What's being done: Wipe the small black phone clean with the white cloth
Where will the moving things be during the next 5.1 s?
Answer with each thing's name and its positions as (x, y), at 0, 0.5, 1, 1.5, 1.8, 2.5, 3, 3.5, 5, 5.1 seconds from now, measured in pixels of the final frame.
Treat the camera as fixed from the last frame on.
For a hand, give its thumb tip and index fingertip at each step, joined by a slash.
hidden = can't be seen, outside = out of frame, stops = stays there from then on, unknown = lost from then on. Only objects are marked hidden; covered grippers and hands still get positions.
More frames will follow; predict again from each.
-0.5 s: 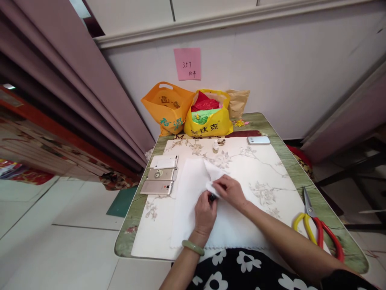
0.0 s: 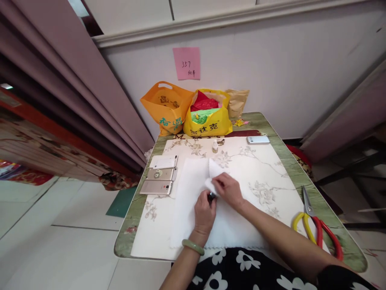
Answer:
small black phone: (212, 196) (214, 191) (214, 192) (220, 192) (210, 184) hidden hidden (211, 189) hidden (209, 203)
white cloth: (223, 209) (222, 209) (223, 210) (225, 210) (223, 209) (221, 209) (219, 215) (220, 213) (217, 222) (221, 220)
left hand: (211, 199)/(211, 194) (213, 199)/(212, 195) (216, 196)/(214, 191) (218, 182)/(218, 189) (207, 178)/(209, 183) (197, 180)/(213, 177) (193, 181)/(205, 173) (194, 179)/(211, 175) (196, 187)/(210, 178) (196, 186)/(213, 178)
right hand: (215, 182)/(213, 184) (218, 176)/(217, 178) (219, 175)/(219, 176) (220, 173)/(219, 176) (220, 177)/(220, 181) (221, 175)/(215, 173) (194, 191)/(195, 175) (210, 175)/(211, 162) (197, 190)/(202, 174) (202, 181)/(207, 168)

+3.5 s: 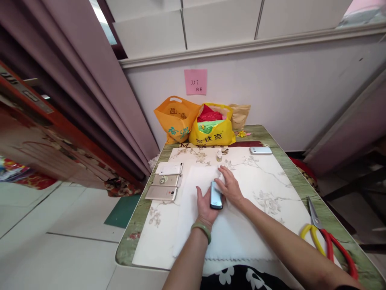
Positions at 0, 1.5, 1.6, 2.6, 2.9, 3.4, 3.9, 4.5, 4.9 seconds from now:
small black phone: (216, 195) hidden (214, 209) hidden hidden (215, 204) (215, 203) (214, 206) (214, 209)
white cloth: (225, 220) (223, 230) (226, 229) (221, 232) (225, 227) (226, 224) (226, 226) (223, 228) (225, 226)
left hand: (200, 185)/(216, 181) (202, 193)/(215, 184) (202, 191)/(218, 185) (201, 199)/(202, 189) (202, 192)/(215, 184) (203, 191)/(217, 186) (204, 191)/(216, 191) (202, 193)/(217, 186) (202, 191)/(218, 185)
right hand: (215, 181)/(217, 168) (203, 196)/(207, 181) (207, 187)/(212, 175) (197, 203)/(199, 187) (199, 190)/(202, 177) (211, 182)/(215, 167) (222, 197)/(222, 200) (208, 194)/(210, 182) (205, 188)/(210, 176)

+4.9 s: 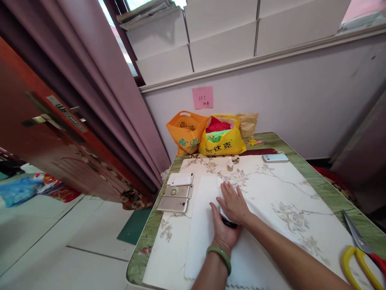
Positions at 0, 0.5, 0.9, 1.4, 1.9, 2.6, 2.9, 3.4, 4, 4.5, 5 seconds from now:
small black phone: (228, 222) (228, 220) (229, 218) (229, 217) (230, 216) (230, 215) (228, 215) (224, 222) (234, 211) (233, 213) (232, 215)
white cloth: (242, 242) (238, 252) (237, 238) (244, 233) (233, 245) (244, 237) (244, 238) (240, 250) (248, 237) (242, 247) (245, 239)
right hand: (218, 198)/(222, 185) (215, 216)/(214, 197) (212, 206)/(218, 191) (225, 188)/(229, 176) (213, 214)/(215, 197) (225, 188)/(227, 177) (228, 200)/(229, 186) (230, 227)/(229, 218) (240, 188)/(236, 188) (216, 205)/(218, 190) (226, 191)/(230, 178)

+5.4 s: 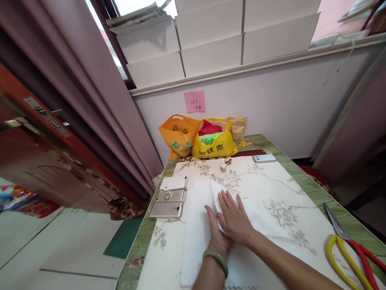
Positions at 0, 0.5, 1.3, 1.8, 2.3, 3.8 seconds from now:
small black phone: (227, 216) (228, 216) (229, 211) (229, 208) (239, 201) (243, 201)
white cloth: (238, 251) (242, 239) (241, 236) (242, 233) (246, 229) (248, 231)
left hand: (210, 204)/(227, 198) (210, 203)/(225, 198) (210, 202)/(226, 196) (226, 203)/(228, 195) (238, 195)/(236, 195) (241, 192)/(244, 206)
right hand: (222, 212)/(219, 195) (221, 191)/(224, 180) (228, 189)/(228, 181) (240, 178)/(237, 188) (238, 183)/(239, 192) (241, 180)/(242, 191)

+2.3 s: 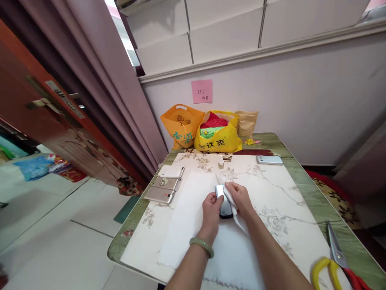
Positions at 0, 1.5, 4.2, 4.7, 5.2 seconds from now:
small black phone: (224, 201) (227, 202) (224, 195) (229, 202) (215, 181)
left hand: (223, 195)/(223, 195) (227, 193)/(227, 207) (222, 188)/(222, 195) (227, 185)/(226, 197) (207, 172)/(212, 179)
right hand: (227, 183)/(227, 192) (231, 180)/(231, 191) (233, 182)/(228, 187) (228, 187)/(227, 189) (223, 188)/(219, 190)

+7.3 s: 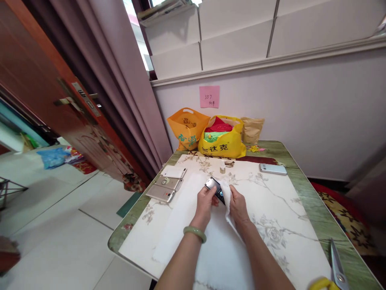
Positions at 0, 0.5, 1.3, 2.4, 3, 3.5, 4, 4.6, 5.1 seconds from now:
small black phone: (216, 189) (208, 199) hidden (206, 210) (206, 212) (211, 208) (209, 212) stops
white cloth: (217, 231) (216, 232) (203, 237) (209, 238) (210, 236) (218, 235) (209, 241) stops
left hand: (217, 188)/(216, 193) (204, 191)/(207, 189) (193, 195)/(210, 198) (193, 194)/(210, 192) (193, 193)/(210, 191) (196, 194)/(214, 196) stops
right hand: (229, 191)/(224, 192) (236, 191)/(234, 188) (205, 211)/(202, 197) (202, 211)/(208, 191) (206, 206)/(211, 189) (239, 186)/(240, 187) (198, 200)/(203, 188) (206, 201)/(212, 186) (197, 197)/(203, 184)

